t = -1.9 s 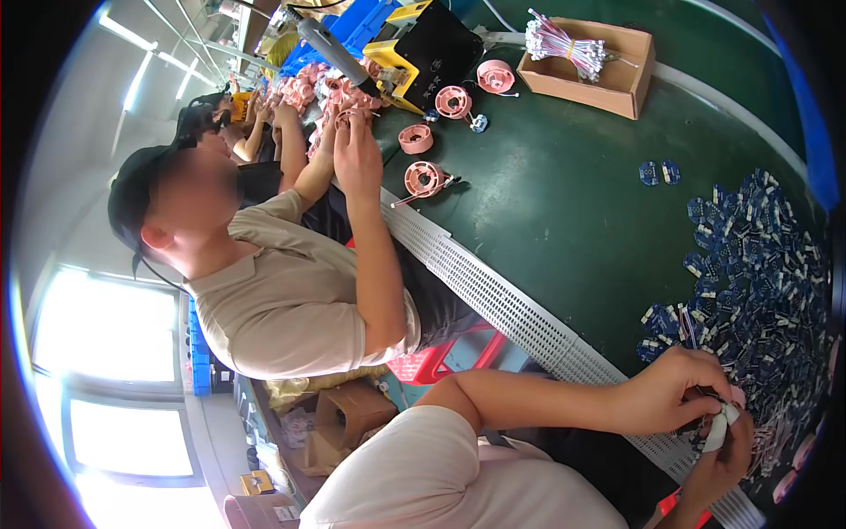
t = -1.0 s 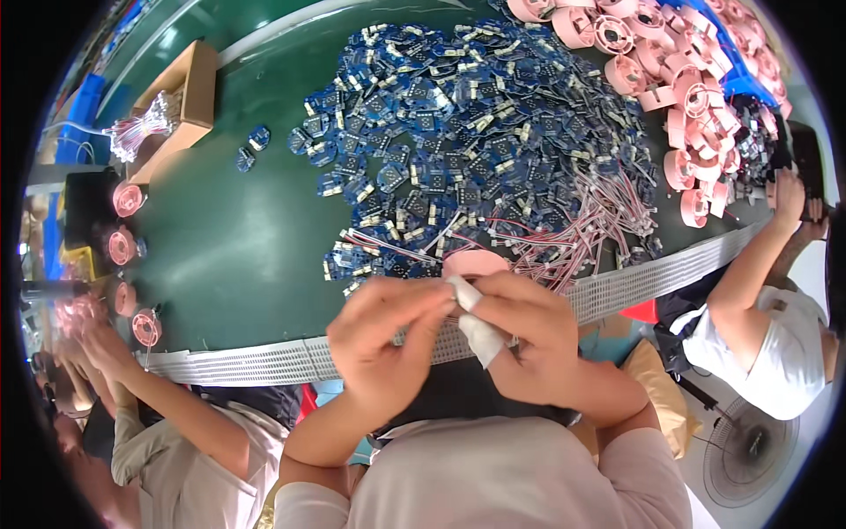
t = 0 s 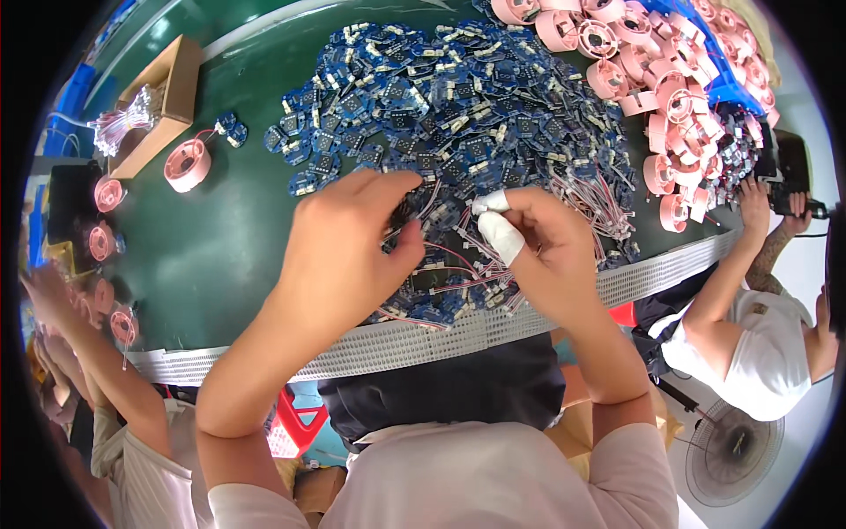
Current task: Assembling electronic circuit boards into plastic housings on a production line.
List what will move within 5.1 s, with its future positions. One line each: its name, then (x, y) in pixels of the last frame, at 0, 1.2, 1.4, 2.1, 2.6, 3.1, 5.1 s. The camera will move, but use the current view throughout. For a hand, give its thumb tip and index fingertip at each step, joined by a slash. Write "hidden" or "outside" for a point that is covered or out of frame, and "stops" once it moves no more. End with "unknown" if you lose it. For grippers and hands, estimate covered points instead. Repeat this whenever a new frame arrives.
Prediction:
small blue circuit board: hidden (411, 283) (414, 299) (421, 279) (401, 254) (394, 264) (287, 282)
pink round plastic housing: hidden hidden hidden hidden (698, 153) (479, 253) (470, 256)
red and white connector wire: (456, 241) hidden hidden (466, 256) (449, 244) (432, 255) hidden
left hand: (404, 225)/(414, 192) (412, 297)/(415, 272) (409, 306)/(416, 285) (427, 290)/(427, 263) (403, 265)/(408, 233) (389, 269)/(398, 244) (290, 284)/(280, 270)
right hand: (487, 224)/(483, 201) (449, 297)/(451, 285) (446, 307)/(446, 299) (655, 166)/(666, 153) (720, 144)/(719, 134) (464, 256)/(469, 236) (736, 38)/(710, 11)

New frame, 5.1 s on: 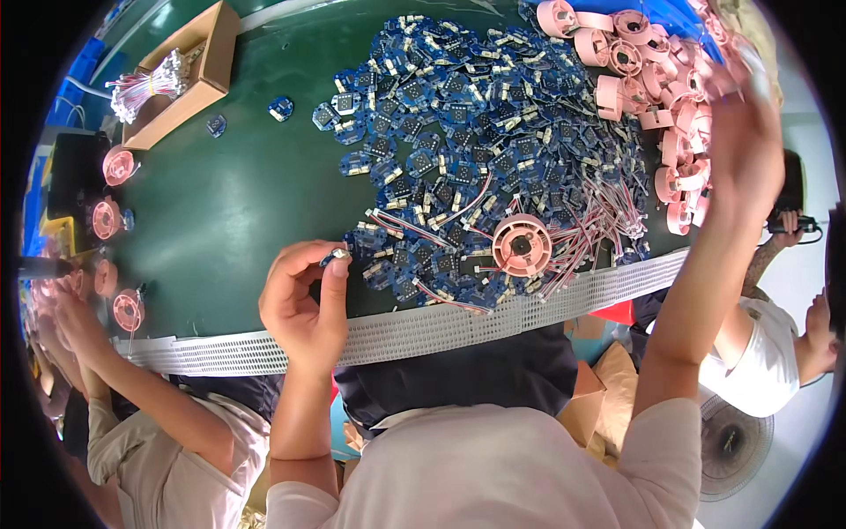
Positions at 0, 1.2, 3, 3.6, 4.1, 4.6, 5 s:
small blue circuit board: (336, 258) hidden hidden (324, 248) (334, 238) (466, 138) (463, 154)
left hand: (339, 261)/(330, 245) (321, 237)/(301, 225) (331, 248)/(323, 238) (323, 253)/(312, 241) (336, 242)/(324, 221) (464, 145)/(465, 115) (466, 162)/(465, 133)
right hand: (754, 78)/(735, 51) (710, 227)/(719, 226) (790, 112)/(797, 111) unknown

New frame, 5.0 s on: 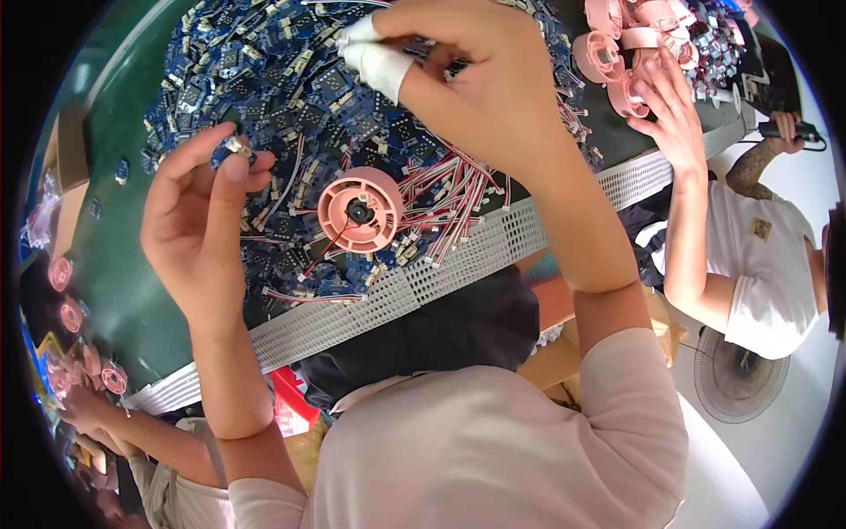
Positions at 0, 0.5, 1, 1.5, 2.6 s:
small blue circuit board: (231, 151) (253, 149) (280, 151) (291, 173) hidden
pink round plastic housing: (360, 210) (360, 210) (360, 210) (360, 210) (358, 81)
red and white connector wire: outside outside (352, 3) (352, 3) hidden
left hand: (236, 158)/(228, 123) (260, 161)/(250, 112) (287, 172)/(279, 132) (298, 192)/(292, 157) (306, 145)/(300, 119)
right hand: (375, 49)/(377, 22) (335, 134)/(328, 115) (341, 158)/(327, 139) (343, 175)/(336, 160) (370, 130)/(362, 120)

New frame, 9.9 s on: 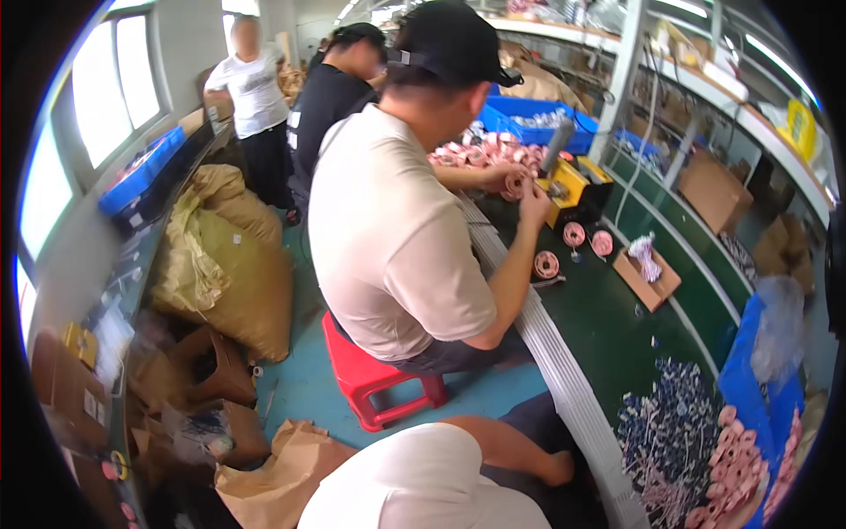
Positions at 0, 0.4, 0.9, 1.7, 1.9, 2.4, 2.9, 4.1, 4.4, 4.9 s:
small blue circuit board: hidden hidden (658, 386) (661, 412) (659, 407) (669, 419) hidden (664, 406) stops
pink round plastic housing: hidden (702, 470) (683, 424) (679, 419) (679, 419) (681, 420) hidden (670, 411) stops
left hand: (557, 478)/(555, 474) (570, 471)/(581, 481) (662, 394)/(676, 384) (663, 413)/(675, 407) (664, 409)/(674, 401) (667, 413)/(675, 410) (670, 415)/(675, 412) (671, 405)/(679, 399) stops
right hand: (767, 475)/(767, 469) (718, 462)/(721, 452) (687, 420)/(690, 412) (668, 426)/(675, 415) (668, 426)/(675, 415) (671, 430)/(679, 419) (671, 433)/(677, 421) (666, 425)/(669, 417) (671, 422)/(676, 412) (665, 425)/(669, 417)

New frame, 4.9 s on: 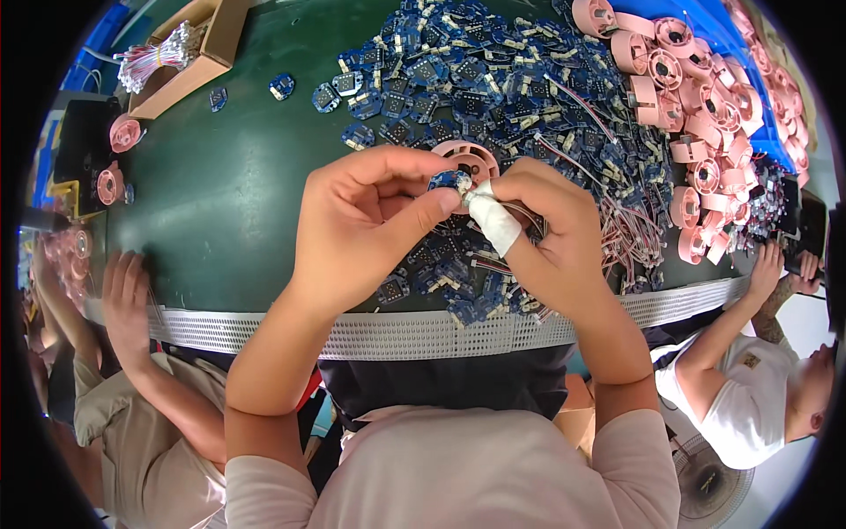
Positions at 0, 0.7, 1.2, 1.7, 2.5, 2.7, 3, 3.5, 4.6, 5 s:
small blue circuit board: (451, 181) (442, 206) (205, 134) (255, 129) stops
pink round plastic housing: (464, 165) (466, 176) (260, 117) (198, 125) stops
red and white connector wire: (521, 212) (364, 136) (270, 105) (193, 161) stops
left hand: (449, 202)/(452, 160) (442, 225)/(449, 197) (205, 133)/(194, 124) (430, 185)/(408, 122) (413, 142)/(402, 108) (414, 141)/(402, 109) (409, 132)/(398, 101) (409, 133)/(395, 103) (422, 151)/(407, 114) (425, 155)/(409, 116)
right hand: (489, 216)/(482, 195) (471, 234)/(474, 215) (494, 204)/(508, 160) (512, 191)/(515, 170) (463, 245)/(433, 214) (475, 240)/(462, 185) (498, 304)/(478, 227) (509, 340)/(489, 284) (525, 323)/(529, 283) (532, 316)/(535, 282)

